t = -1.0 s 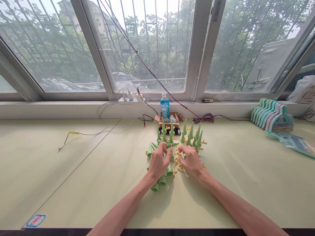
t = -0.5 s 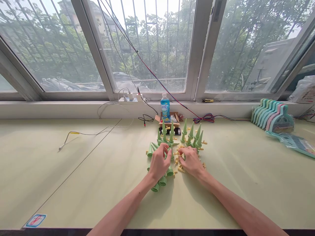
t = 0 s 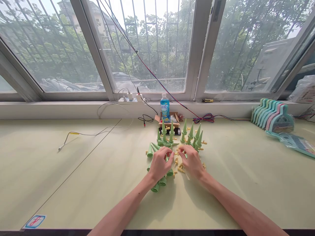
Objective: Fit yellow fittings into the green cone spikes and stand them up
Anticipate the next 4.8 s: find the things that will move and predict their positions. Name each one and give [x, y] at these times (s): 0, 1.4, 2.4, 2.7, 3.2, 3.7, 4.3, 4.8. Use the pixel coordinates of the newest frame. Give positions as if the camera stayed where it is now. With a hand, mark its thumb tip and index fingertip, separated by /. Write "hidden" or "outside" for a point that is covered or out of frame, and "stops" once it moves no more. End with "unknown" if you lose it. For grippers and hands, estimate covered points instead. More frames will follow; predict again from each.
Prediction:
green cone spike: [167, 157] [167, 153] [167, 149] [167, 149] [169, 151] stops
left hand: [173, 153]/[173, 157] [170, 151]/[170, 146] [170, 149]/[171, 148] [170, 148]/[172, 146] [172, 150]/[173, 147] [172, 149]/[172, 147] [173, 151]/[174, 150] [173, 150]/[173, 150]

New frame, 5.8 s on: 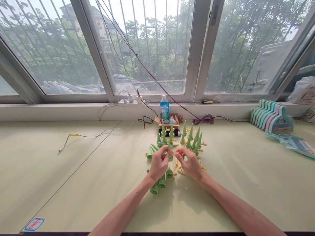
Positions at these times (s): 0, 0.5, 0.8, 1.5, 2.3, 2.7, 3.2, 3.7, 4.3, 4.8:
green cone spike: [170, 153] [170, 153] [171, 153] [170, 152] [170, 152] [170, 153] [171, 153] [173, 152] [154, 139] [153, 124]
small yellow fitting: [173, 153] [174, 154] [175, 154] [173, 153] [174, 154] [174, 154] [175, 154] [176, 154] [157, 141] [156, 126]
left hand: [173, 151]/[173, 151] [173, 152]/[173, 151] [173, 152]/[174, 151] [174, 153]/[173, 152] [174, 153]/[173, 152] [174, 153]/[173, 152] [175, 155]/[175, 152] [175, 156]/[177, 152] [159, 141]/[157, 142] [156, 123]/[154, 123]
right hand: [177, 154]/[176, 155] [177, 154]/[176, 157] [178, 153]/[180, 161] [177, 154]/[175, 155] [177, 154]/[175, 157] [178, 154]/[177, 158] [179, 153]/[182, 162] [180, 151]/[185, 161] [178, 152]/[180, 161] [177, 153]/[181, 164]

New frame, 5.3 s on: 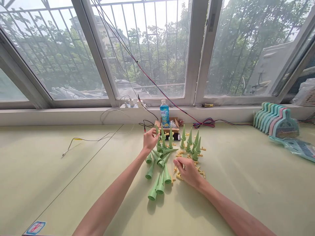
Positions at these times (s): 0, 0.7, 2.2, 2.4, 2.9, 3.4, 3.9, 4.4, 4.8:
green cone spike: [164, 161] [164, 161] hidden hidden [169, 157] stops
left hand: [160, 133]/[159, 133] [160, 135]/[159, 135] [168, 156]/[171, 155] [168, 153]/[170, 150] [172, 156]/[171, 157] [172, 158]/[171, 160] stops
right hand: [175, 160]/[182, 169] [175, 161]/[183, 169] [181, 158]/[178, 158] [182, 159]/[178, 155] [181, 161]/[176, 156] [183, 162]/[176, 156] [182, 162]/[175, 158] stops

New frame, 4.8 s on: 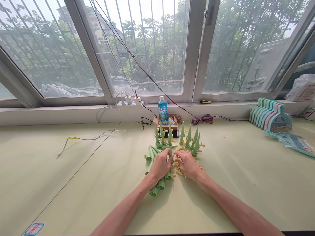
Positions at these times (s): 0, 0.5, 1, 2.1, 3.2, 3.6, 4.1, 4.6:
left hand: [172, 155]/[170, 158] [172, 156]/[171, 157] [171, 156]/[172, 155] [169, 150]/[168, 148] [170, 149]/[164, 155] [171, 150]/[170, 152] [170, 149]/[164, 154] [170, 150]/[164, 155]

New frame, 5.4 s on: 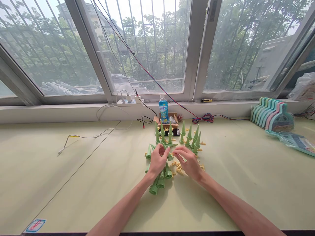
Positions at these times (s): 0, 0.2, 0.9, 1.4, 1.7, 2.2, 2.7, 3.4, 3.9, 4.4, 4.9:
green cone spike: [169, 155] [169, 155] [169, 154] [170, 154] [170, 154] [171, 154] [171, 153] [170, 154] [171, 153] [172, 149] [173, 151]
left hand: [170, 148]/[165, 153] [170, 148]/[166, 154] [171, 149]/[168, 154] [171, 149]/[170, 152] [171, 150]/[170, 153] [172, 151]/[170, 154] [172, 151]/[171, 154] [171, 150]/[171, 152] [172, 151]/[173, 151] [166, 146]/[170, 150] [170, 149]/[173, 151]
right hand: [176, 154]/[171, 154] [176, 154]/[171, 155] [177, 153]/[172, 154] [178, 152]/[174, 153] [178, 152]/[175, 154] [179, 151]/[177, 155] [178, 151]/[179, 157] [176, 153]/[174, 155] [177, 153]/[178, 160] [179, 150]/[178, 155] [179, 150]/[178, 155]

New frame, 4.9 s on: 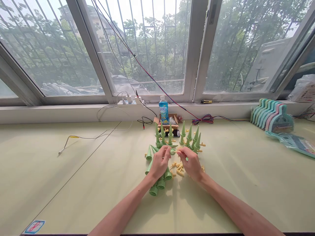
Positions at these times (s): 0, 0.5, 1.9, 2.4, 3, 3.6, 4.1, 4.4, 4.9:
left hand: [170, 150]/[173, 152] [172, 150]/[173, 149] [170, 151]/[171, 146] [168, 147]/[172, 152] [170, 150]/[173, 152] [174, 154]/[175, 149] [174, 156]/[174, 147] [169, 148]/[170, 148] [172, 150]/[172, 150]

